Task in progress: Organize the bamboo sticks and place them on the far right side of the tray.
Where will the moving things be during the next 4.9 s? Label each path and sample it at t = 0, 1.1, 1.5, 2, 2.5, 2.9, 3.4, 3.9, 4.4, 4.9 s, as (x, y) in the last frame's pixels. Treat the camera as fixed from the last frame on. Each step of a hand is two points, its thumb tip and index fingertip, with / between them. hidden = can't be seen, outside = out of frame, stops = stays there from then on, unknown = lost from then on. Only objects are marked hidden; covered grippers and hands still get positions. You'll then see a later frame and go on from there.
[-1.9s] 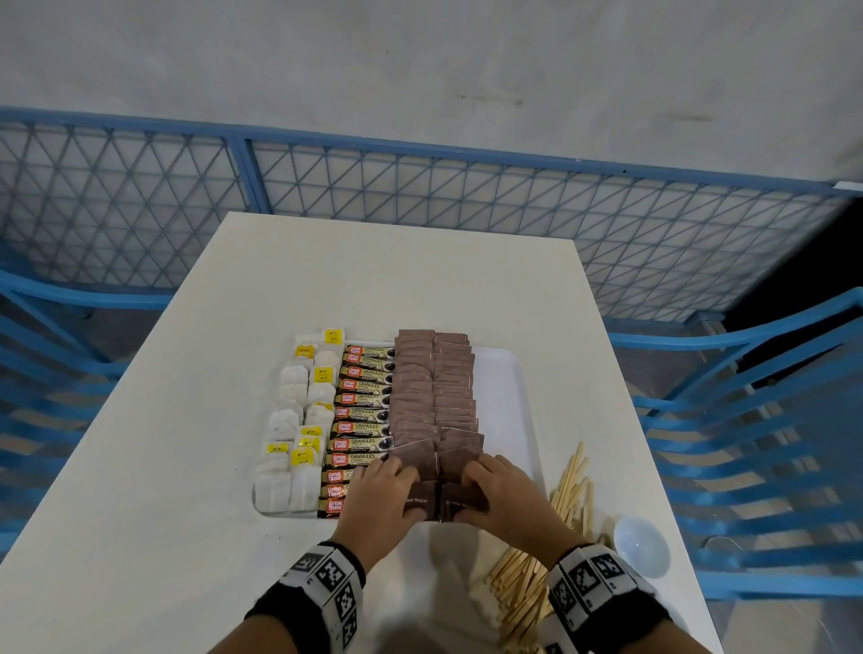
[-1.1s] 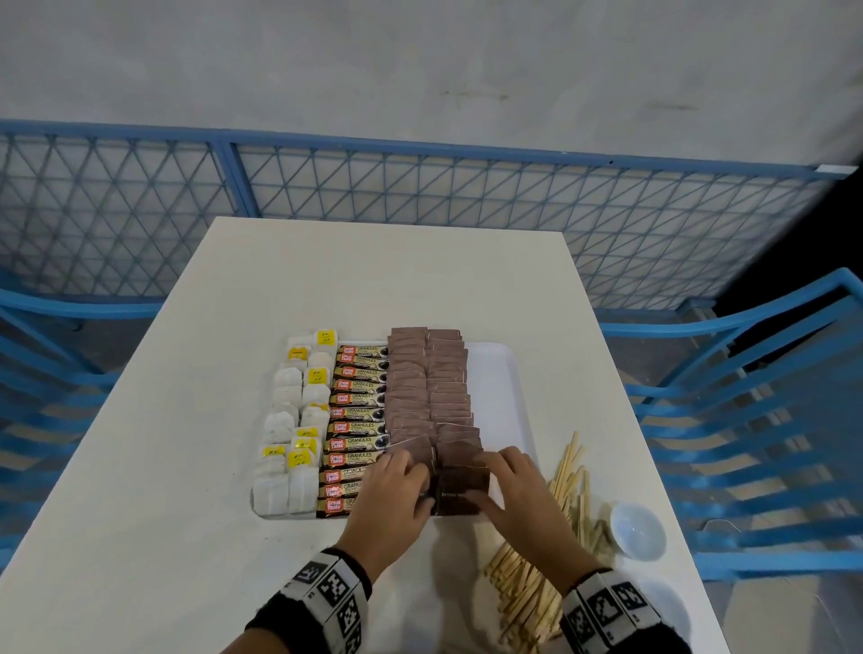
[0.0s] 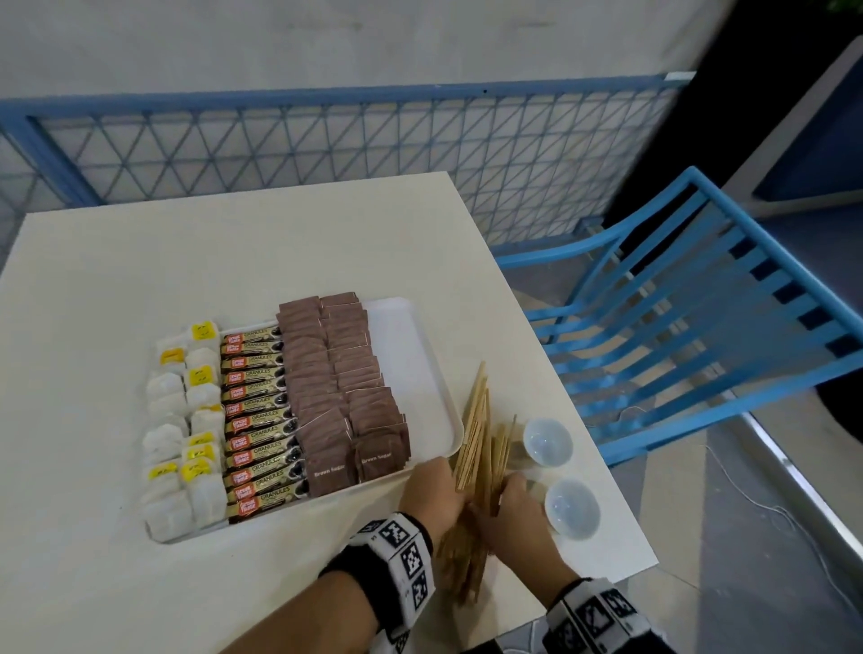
bundle of bamboo sticks: (475, 492) (474, 500) (477, 491) (468, 485) (473, 476) (485, 459) (494, 446) (493, 437) (487, 433) (393, 450)
left hand: (473, 490)/(455, 480) (461, 458)/(449, 461) (512, 458)/(479, 452) (501, 437)/(479, 441) (492, 423)/(480, 424) (497, 424)/(480, 408) (513, 442)/(509, 413) (509, 443)/(505, 439) (500, 449)/(485, 461) (429, 416)/(431, 420)
right hand: (466, 497)/(494, 481) (492, 495)/(483, 517) (480, 466)/(463, 461) (463, 491)/(455, 458) (457, 470)/(453, 439) (496, 442)/(491, 406) (500, 366)/(487, 382) (524, 332)/(526, 303) (475, 361)/(477, 358) (464, 363)/(454, 363)

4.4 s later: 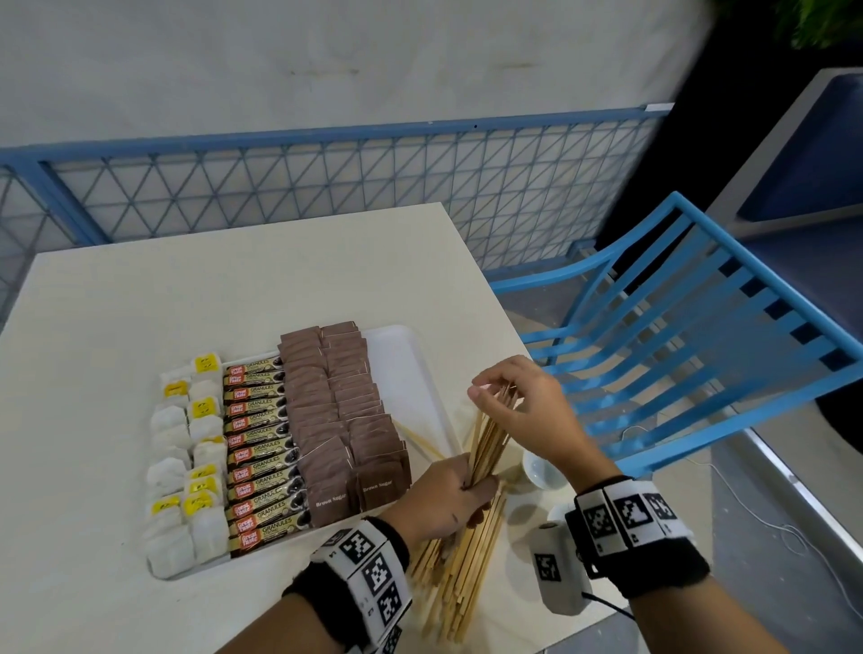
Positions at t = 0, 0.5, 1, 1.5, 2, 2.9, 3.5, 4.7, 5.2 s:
bundle of bamboo sticks: (485, 458) (394, 478) (367, 486) (354, 493) (359, 493) (342, 489) (373, 474) (376, 464) (328, 474)
left hand: (499, 474)/(485, 487) (428, 443)/(431, 447) (397, 440)/(392, 451) (380, 445)/(376, 478) (388, 448)/(383, 480) (368, 437)/(360, 476) (433, 445)/(405, 431) (383, 409)/(384, 420) (326, 420)/(337, 432)
right hand: (472, 387)/(473, 384) (462, 389)/(452, 389) (442, 440)/(446, 443) (457, 573)/(416, 500) (501, 593)/(453, 507) (464, 511)/(440, 503) (431, 415)/(424, 418) (386, 466)/(372, 409) (478, 438)/(473, 420)

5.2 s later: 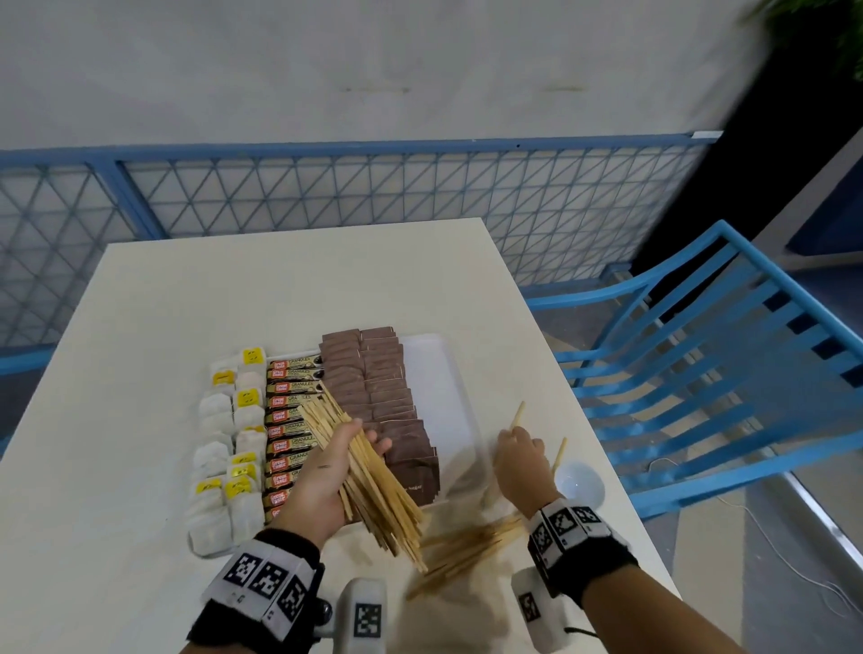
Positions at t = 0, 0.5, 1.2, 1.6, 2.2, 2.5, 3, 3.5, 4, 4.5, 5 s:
bundle of bamboo sticks: (363, 472) (358, 479) (348, 480) (333, 485) (322, 490) (322, 487) (314, 488) (306, 497) (301, 499) (282, 508) (258, 517)
left hand: (364, 419)/(374, 431) (370, 424)/(375, 443) (368, 430)/(367, 442) (354, 431)/(353, 445) (340, 435)/(338, 449) (345, 433)/(341, 448) (336, 432)/(333, 449) (325, 437)/(323, 463) (317, 440)/(315, 463) (300, 444)/(297, 465) (272, 449)/(268, 479)
right hand: (507, 452)/(503, 434) (509, 486)/(525, 498) (520, 497)/(495, 478) (511, 503)/(494, 499) (488, 507)/(470, 510) (448, 522)/(455, 525) (428, 536)/(427, 535) (472, 576)/(456, 516) (473, 563)/(465, 556) (467, 612)/(465, 588) (444, 571)/(435, 552)

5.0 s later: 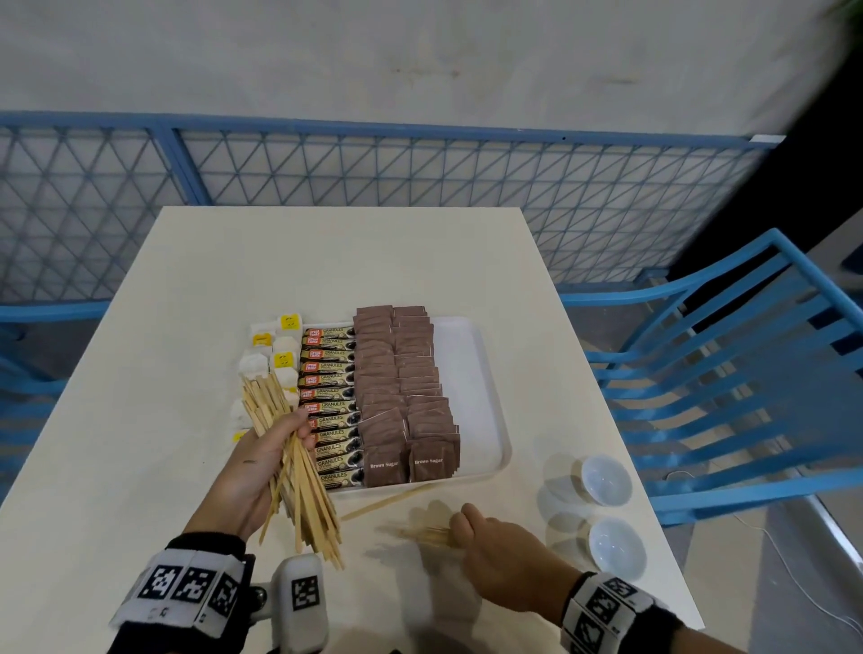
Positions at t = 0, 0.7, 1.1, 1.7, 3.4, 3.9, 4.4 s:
bundle of bamboo sticks: (291, 465) (284, 460) (371, 447) (396, 452) (417, 460) hidden hidden
left hand: (308, 406)/(304, 432) (300, 404)/(296, 429) (388, 394)/(391, 397) (415, 403)/(417, 401) (442, 480)/(435, 469) unknown
right hand: (459, 540)/(451, 523) (425, 490)/(419, 487) (405, 410)/(411, 429) (406, 379)/(388, 393) (464, 359)/(422, 376) (351, 462)/(356, 463) (348, 468)/(338, 445)

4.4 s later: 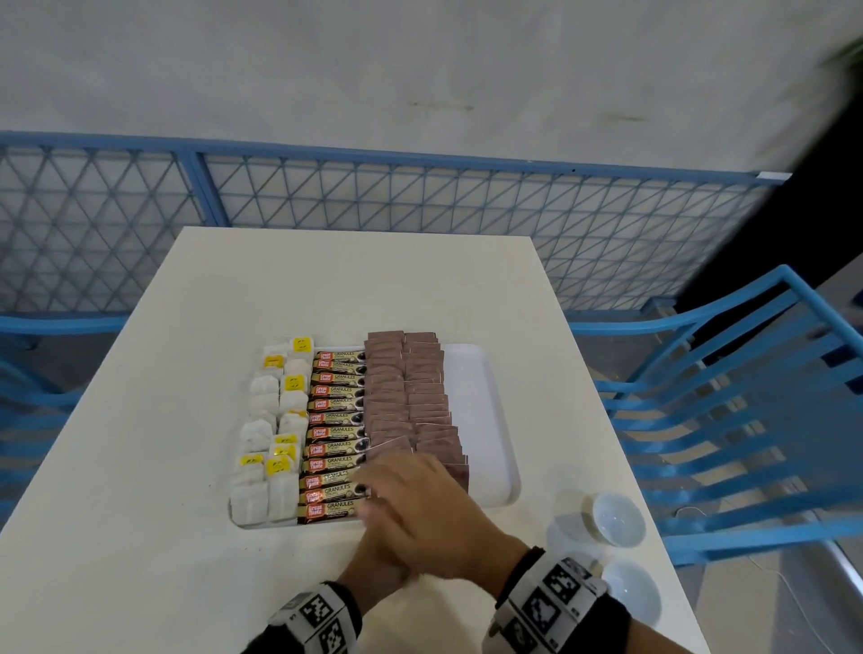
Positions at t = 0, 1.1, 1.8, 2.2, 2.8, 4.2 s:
bundle of bamboo sticks: hidden (418, 484) (420, 414) (461, 420) (488, 425) (393, 313)
left hand: (422, 547)/(443, 506) (428, 394)/(431, 401) (401, 413)/(437, 425) (430, 421)/(449, 432) (477, 397)/(478, 402) (257, 547)/(220, 500)
right hand: (359, 501)/(349, 475) (380, 503)/(377, 492) (378, 417)/(386, 405) (433, 405)/(435, 410) (474, 420)/(468, 425) (505, 503)/(509, 469)

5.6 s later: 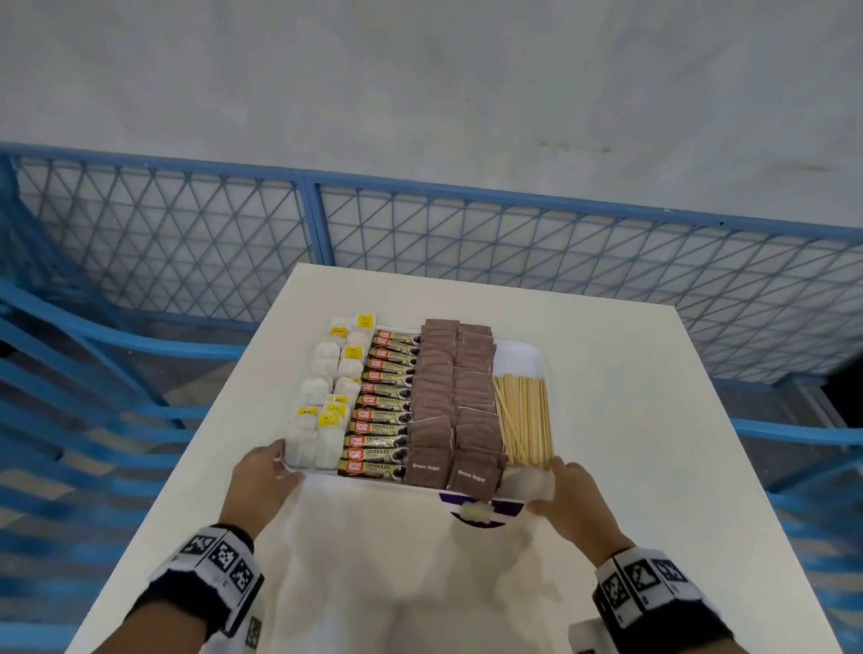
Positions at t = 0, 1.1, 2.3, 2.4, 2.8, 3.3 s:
white tray of packets: (422, 411) (402, 376) stops
small white cup: outside outside outside outside (586, 468) (562, 428)
small white cup: hidden hidden outside outside (732, 440) (595, 361)
left hand: (296, 478)/(296, 457) (434, 514)/(434, 493) outside outside/(764, 629) (609, 491)/(580, 432) (588, 445)/(547, 390)
right hand: (526, 496)/(546, 464) (609, 606)/(609, 565) outside outside (657, 464)/(676, 408) (560, 386)/(578, 348)

